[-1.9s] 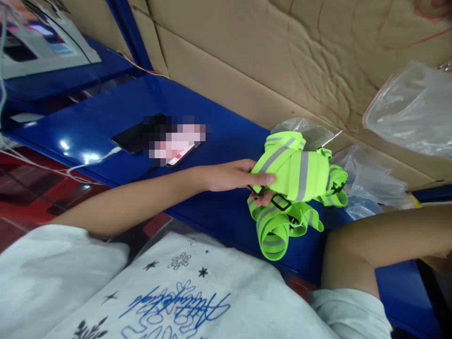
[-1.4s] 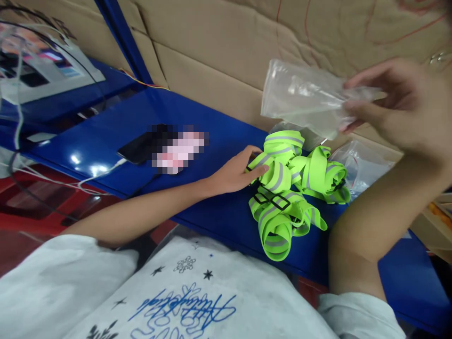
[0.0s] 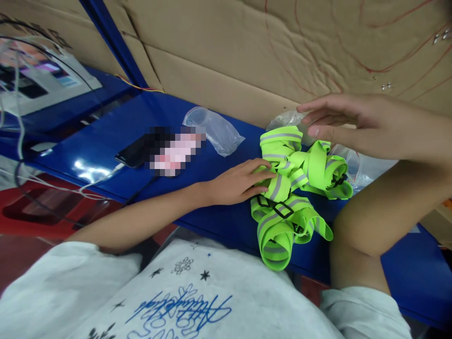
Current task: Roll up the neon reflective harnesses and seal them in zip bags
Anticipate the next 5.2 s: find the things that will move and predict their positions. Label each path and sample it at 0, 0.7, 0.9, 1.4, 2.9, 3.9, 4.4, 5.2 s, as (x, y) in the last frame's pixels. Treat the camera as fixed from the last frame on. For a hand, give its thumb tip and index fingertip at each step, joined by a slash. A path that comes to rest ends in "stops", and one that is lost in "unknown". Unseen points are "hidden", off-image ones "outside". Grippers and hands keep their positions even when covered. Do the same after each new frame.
neon reflective harness with black buckle: (277, 183) (278, 157) (283, 161) (269, 177) (278, 171) (270, 175) (269, 172) (262, 173)
left hand: (266, 192)/(279, 179) (265, 152)/(257, 159) (269, 152)/(257, 162) (271, 170)/(262, 169) (264, 165)/(268, 162) (262, 169)/(262, 161) (263, 171)/(264, 162) (265, 156)/(258, 151)
right hand: (313, 133)/(292, 112) (301, 137)/(284, 120) (277, 157)/(269, 122) (265, 197)/(277, 159) (272, 190)/(288, 165) (278, 185)/(280, 177) (280, 184)/(282, 176) (276, 186)/(278, 174)

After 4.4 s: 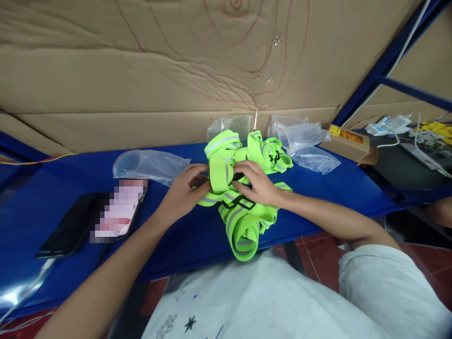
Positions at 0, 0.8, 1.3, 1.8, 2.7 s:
neon reflective harness with black buckle: (220, 179) (214, 184) (214, 186) (213, 194) (215, 194)
left hand: (215, 181)/(214, 173) (205, 170)/(199, 168) (219, 188)/(210, 172) (202, 174)/(197, 186) (219, 194)/(208, 195)
right hand: (234, 184)/(232, 176) (233, 187)/(229, 177) (236, 184)/(232, 178) (244, 183)/(240, 182) (239, 187)/(232, 176)

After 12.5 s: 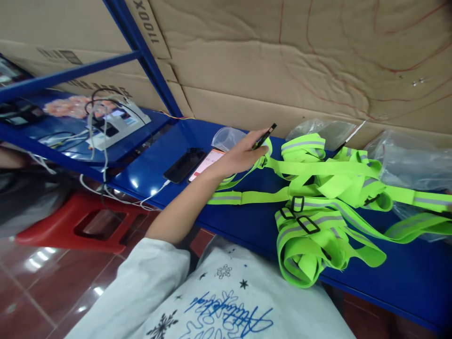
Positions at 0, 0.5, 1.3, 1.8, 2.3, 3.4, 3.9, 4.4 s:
neon reflective harness with black buckle: (325, 179) (323, 179) (313, 183) (313, 181) (309, 186) (313, 180) (311, 183) (309, 186)
left hand: (267, 149)/(277, 132) (263, 152)/(261, 123) (288, 195)/(296, 163) (296, 198)/(290, 169) (301, 202)/(294, 172) (302, 193)/(293, 162) (302, 198)/(295, 167) (303, 205)/(299, 171)

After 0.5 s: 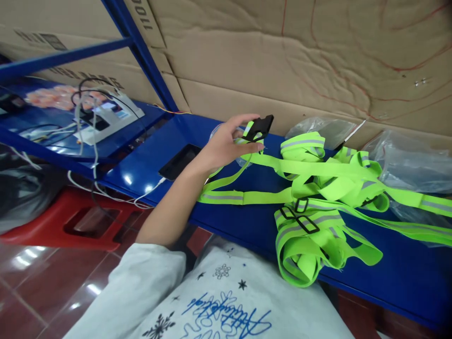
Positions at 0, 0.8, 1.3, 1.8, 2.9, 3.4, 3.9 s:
neon reflective harness with black buckle: (325, 179) (314, 183) (313, 180) (309, 186) (314, 179) (311, 183) (310, 185)
left hand: (264, 150)/(262, 120) (288, 194)/(297, 162) (296, 197)/(290, 167) (301, 202)/(295, 171) (303, 192)/(294, 161) (302, 197)/(296, 165) (304, 205)/(301, 170)

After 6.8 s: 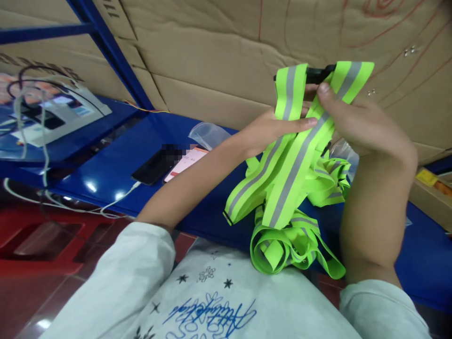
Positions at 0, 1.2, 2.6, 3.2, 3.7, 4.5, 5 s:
neon reflective harness with black buckle: (297, 141) (308, 151) (296, 184) (305, 162) (309, 169) (301, 138) (296, 141)
left hand: (322, 119)/(321, 119) (317, 101)/(321, 110) (316, 165)/(318, 162) (301, 176)/(314, 160) (281, 146)/(309, 81) (323, 99)/(319, 102) (324, 106)/(324, 102)

